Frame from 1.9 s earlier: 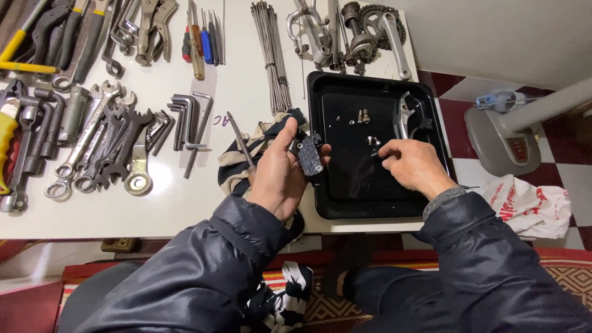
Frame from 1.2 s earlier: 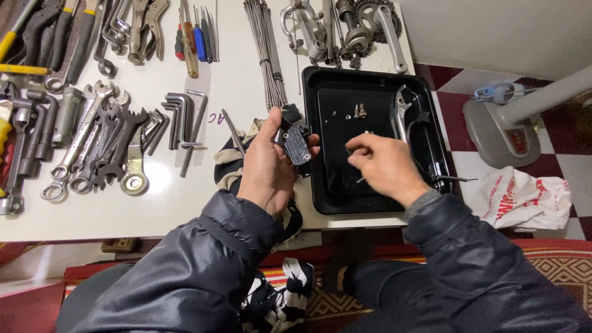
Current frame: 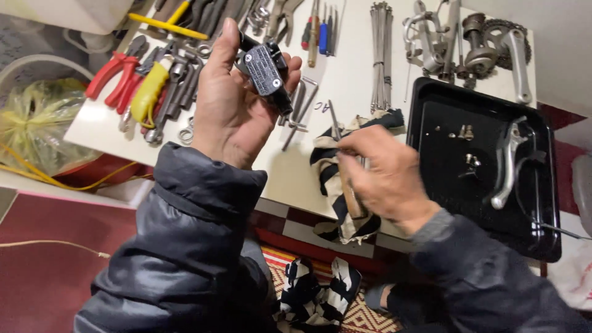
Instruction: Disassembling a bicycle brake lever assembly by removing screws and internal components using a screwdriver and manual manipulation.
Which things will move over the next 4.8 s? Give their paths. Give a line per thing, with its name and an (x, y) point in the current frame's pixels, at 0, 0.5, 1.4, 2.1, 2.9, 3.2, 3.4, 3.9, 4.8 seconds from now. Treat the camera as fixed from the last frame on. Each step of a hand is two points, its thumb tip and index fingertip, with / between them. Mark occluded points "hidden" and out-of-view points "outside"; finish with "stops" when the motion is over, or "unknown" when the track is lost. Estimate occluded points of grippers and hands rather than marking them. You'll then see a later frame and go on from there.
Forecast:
black brake master cylinder: (265, 72) (263, 84) (296, 104) (333, 137) (334, 129) (338, 128) (342, 130) (347, 133) (349, 141)
large wooden-handled screwdriver: (345, 172) (345, 172) (370, 147) (435, 229) (437, 232) (445, 245) (450, 252) (467, 236) (495, 190)
small L-shaped hex key: (367, 168) (291, 144) hidden hidden hidden hidden hidden (284, 153) (284, 153)
left hand: (223, 28)/(278, 50) (223, 40)/(257, 52) (261, 66)/(292, 69) (326, 103)/(342, 93) (341, 121)/(347, 109) (353, 135)/(353, 109) (358, 137)/(360, 113) (362, 133)/(364, 113) (351, 138)/(360, 116)
right hand: (348, 156)/(342, 150) (288, 174)/(285, 169) (373, 170)/(384, 144) (453, 271)/(460, 230) (479, 259)/(453, 233) (492, 272)/(456, 247) (494, 279)/(461, 252) (497, 280)/(520, 242) (587, 228)/outside

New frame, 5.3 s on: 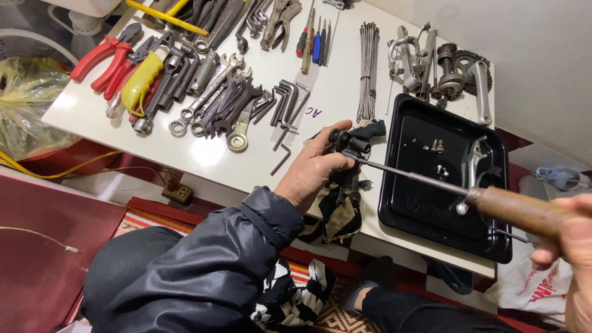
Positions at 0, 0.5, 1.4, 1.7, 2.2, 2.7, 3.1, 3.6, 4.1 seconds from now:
black brake master cylinder: (347, 150) (345, 155) (341, 155) (340, 154) (336, 152) (334, 153) (334, 159) (343, 162) (347, 162)
large wooden-handled screwdriver: (475, 197) (489, 213) (463, 225) (464, 222) (440, 244) (417, 259) (441, 232) (456, 222) (463, 220)
left hand: (345, 164)/(354, 126) (339, 150)/(347, 126) (339, 151)/(347, 121) (336, 145)/(344, 119) (344, 136)/(343, 117) (343, 141)/(345, 128) (336, 137)/(338, 127) (341, 156)/(346, 133) (344, 159)/(347, 131)
right hand: (576, 223)/(577, 201) (576, 260)/(587, 222) (545, 276)/(567, 248) (547, 273)/(566, 238) (499, 280)/(477, 252) (458, 300)/(425, 272) (535, 245)/(524, 226) (536, 256)/(553, 219) (561, 243)/(558, 201)

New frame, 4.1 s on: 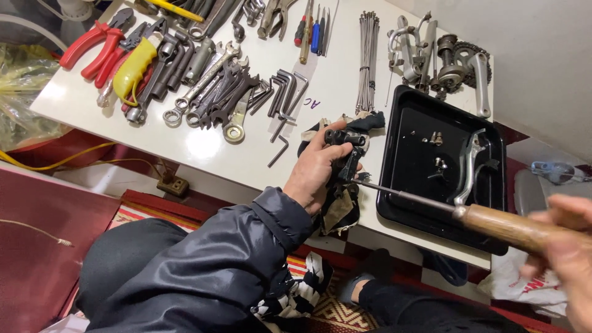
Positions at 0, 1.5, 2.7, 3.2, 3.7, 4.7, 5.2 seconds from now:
left hand: (344, 151)/(346, 123) (340, 145)/(339, 140) (342, 144)/(343, 140) (343, 144)/(346, 139) stops
right hand: (559, 237)/(558, 195) (531, 260)/(562, 202) (546, 247)/(562, 195) (541, 244)/(562, 190) unknown

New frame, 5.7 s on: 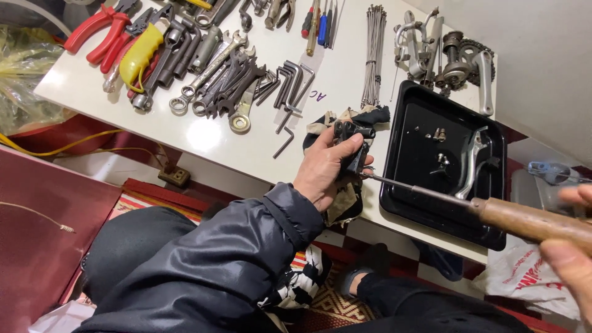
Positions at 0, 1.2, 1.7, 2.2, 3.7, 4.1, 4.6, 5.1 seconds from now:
large wooden-handled screwdriver: (477, 207) hidden hidden (492, 186) (483, 179) (477, 186) (477, 185) (483, 182)

